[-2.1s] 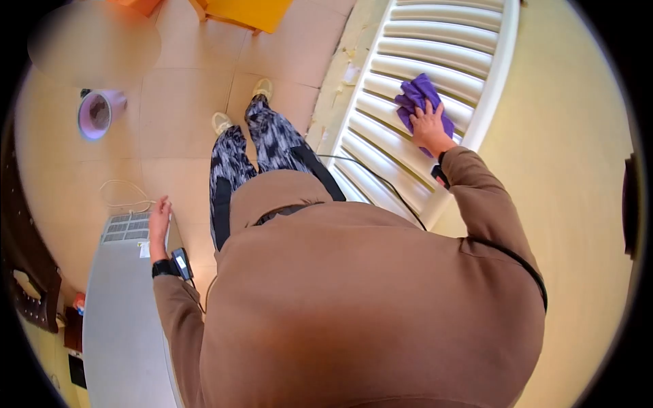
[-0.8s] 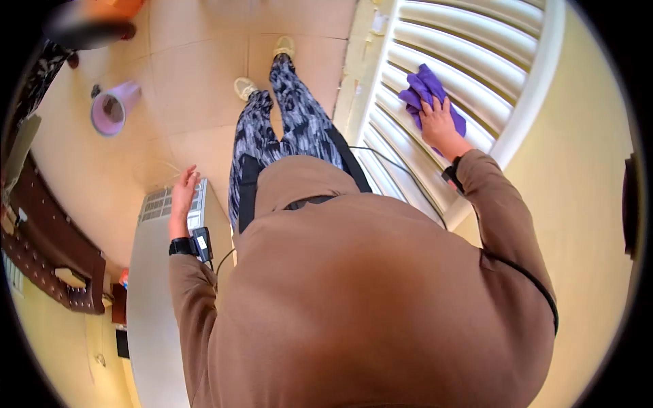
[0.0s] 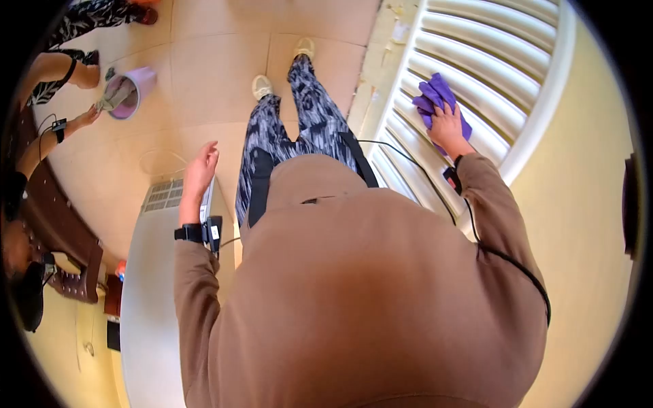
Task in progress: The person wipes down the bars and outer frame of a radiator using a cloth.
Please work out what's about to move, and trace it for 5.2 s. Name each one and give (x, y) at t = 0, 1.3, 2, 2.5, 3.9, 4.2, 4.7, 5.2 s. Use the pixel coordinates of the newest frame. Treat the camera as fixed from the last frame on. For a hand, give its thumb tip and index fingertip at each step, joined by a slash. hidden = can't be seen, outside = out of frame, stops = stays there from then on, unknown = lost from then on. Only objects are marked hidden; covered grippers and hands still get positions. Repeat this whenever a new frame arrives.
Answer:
purple cloth: (439, 104) (405, 95) (468, 130) (445, 142) (454, 204) (439, 182) (439, 181) (443, 201)
left hand: (215, 152)/(214, 143) (226, 174)/(226, 167) (212, 169)/(210, 159) (212, 164)/(209, 152) (472, 233)/(480, 219) (463, 227)/(472, 215) (463, 212)/(471, 208) (462, 217)/(468, 215)
right hand: (433, 128)/(436, 119) (400, 111)/(402, 108) (460, 149)/(464, 137) (436, 158)/(437, 152) (455, 216)/(456, 202) (440, 193)/(438, 183) (442, 192)/(436, 179) (457, 210)/(440, 199)

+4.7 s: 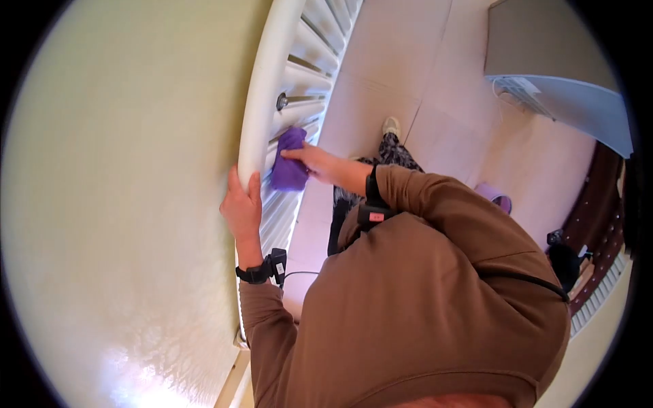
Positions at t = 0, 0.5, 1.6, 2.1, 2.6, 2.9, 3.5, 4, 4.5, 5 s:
purple cloth: (290, 160) (287, 165) (310, 121) (327, 110) (323, 107) (313, 71) (337, 86) (329, 88) (333, 44) (336, 64)
left hand: (256, 172)/(238, 165) (256, 170)/(239, 163) (256, 170)/(244, 165) (259, 171)/(242, 168) (257, 174)/(241, 169) (256, 169)/(240, 165) (256, 173)/(236, 175) (251, 176)/(233, 176) (287, 41)/(261, 29) (285, 41)/(257, 36)
right hand: (282, 151)/(285, 145) (271, 178)/(279, 140) (302, 139)/(305, 113) (323, 112)/(324, 102) (316, 109)/(325, 92) (305, 115)/(304, 76) (329, 89)/(332, 74) (324, 86)/(327, 73) (315, 76)/(318, 30) (324, 64)/(332, 45)

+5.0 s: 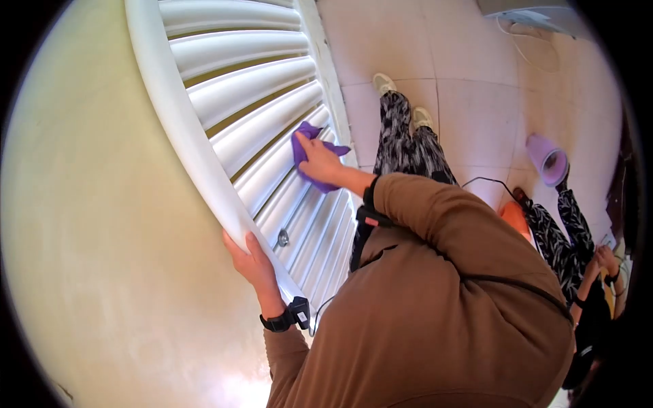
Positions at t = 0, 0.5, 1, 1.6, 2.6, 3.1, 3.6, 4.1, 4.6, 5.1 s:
purple cloth: (313, 155) (335, 111) (305, 100) (245, 119) (233, 74) (310, 81) (207, 46) (300, 34) outside (242, 13)
left hand: (245, 233)/(227, 226) (248, 232)/(230, 230) (251, 235)/(227, 231) (255, 236)/(231, 228) (210, 184)/(180, 179) (212, 149)/(183, 151) (210, 140)/(183, 144) (210, 147)/(184, 150) (210, 146)/(186, 151) (215, 165)/(189, 168)
right hand: (303, 165)/(300, 133) (331, 119)/(328, 108) (306, 96)/(306, 83) (254, 164)/(235, 124) (242, 109)/(217, 73) (301, 80)/(307, 65) (203, 88)/(180, 55) (298, 50)/(292, 33) (221, 28)/(217, 0) (242, 44)/(228, 17)

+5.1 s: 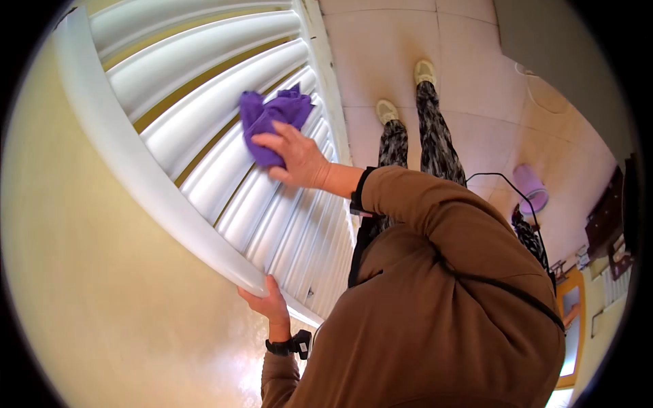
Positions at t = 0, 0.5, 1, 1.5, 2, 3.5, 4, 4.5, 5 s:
purple cloth: (271, 121) (320, 86) (193, 121) (217, 99) (244, 70) (135, 3) outside (285, 28) (238, 187)
right hand: (276, 165)/(258, 138) (315, 98)/(314, 77) (196, 180)/(173, 130) (220, 150)/(194, 105) (221, 84)/(230, 43) (119, 61)/(111, 6) (246, 13)/outside (264, 40)/(265, 11) (248, 239)/(214, 194)

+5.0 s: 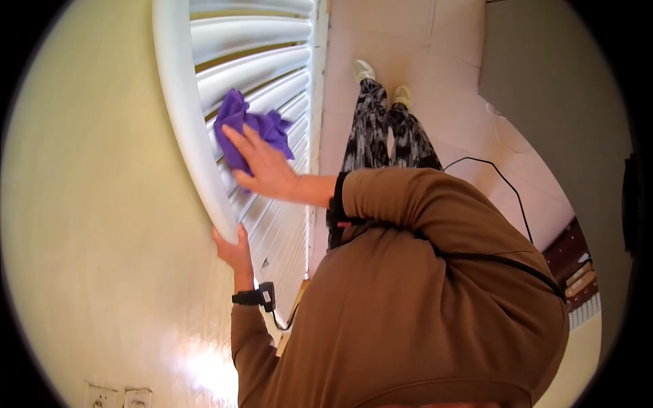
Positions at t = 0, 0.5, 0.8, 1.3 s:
purple cloth: (248, 130) (296, 97) (308, 97) (276, 158)
right hand: (243, 173)/(230, 129) (286, 114)/(291, 81) (294, 101)/(307, 78) (259, 170)/(276, 137)

